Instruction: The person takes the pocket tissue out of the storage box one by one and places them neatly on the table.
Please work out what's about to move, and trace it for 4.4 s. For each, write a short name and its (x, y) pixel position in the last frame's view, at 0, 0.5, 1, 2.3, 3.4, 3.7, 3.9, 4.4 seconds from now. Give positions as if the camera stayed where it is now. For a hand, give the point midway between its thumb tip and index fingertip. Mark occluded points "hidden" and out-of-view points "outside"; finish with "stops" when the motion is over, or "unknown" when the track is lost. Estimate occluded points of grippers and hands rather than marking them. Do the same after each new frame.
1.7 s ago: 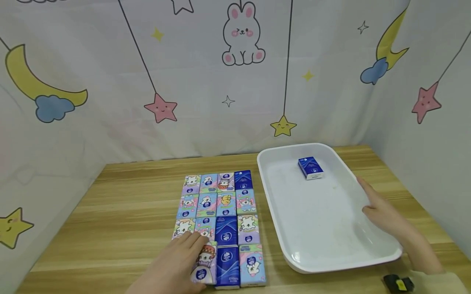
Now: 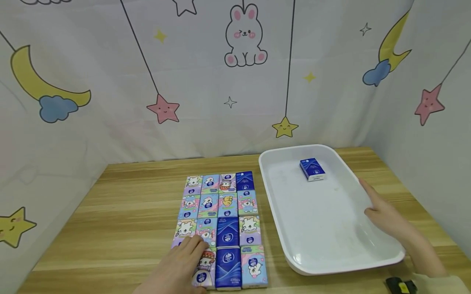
left hand: (207, 267) (213, 262) (228, 237) (275, 202) (296, 173) (301, 168) (308, 164) (316, 161)

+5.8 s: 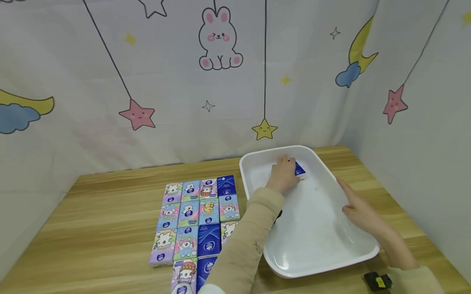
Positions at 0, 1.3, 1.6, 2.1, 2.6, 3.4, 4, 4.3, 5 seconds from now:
dark blue tissue pack: (297, 170) (315, 163) (305, 172) (270, 199) (226, 238) (184, 266) (159, 281) stops
left hand: (290, 170) (309, 165) (297, 175) (266, 198) (227, 235) (189, 264) (167, 279) (163, 282) (163, 282)

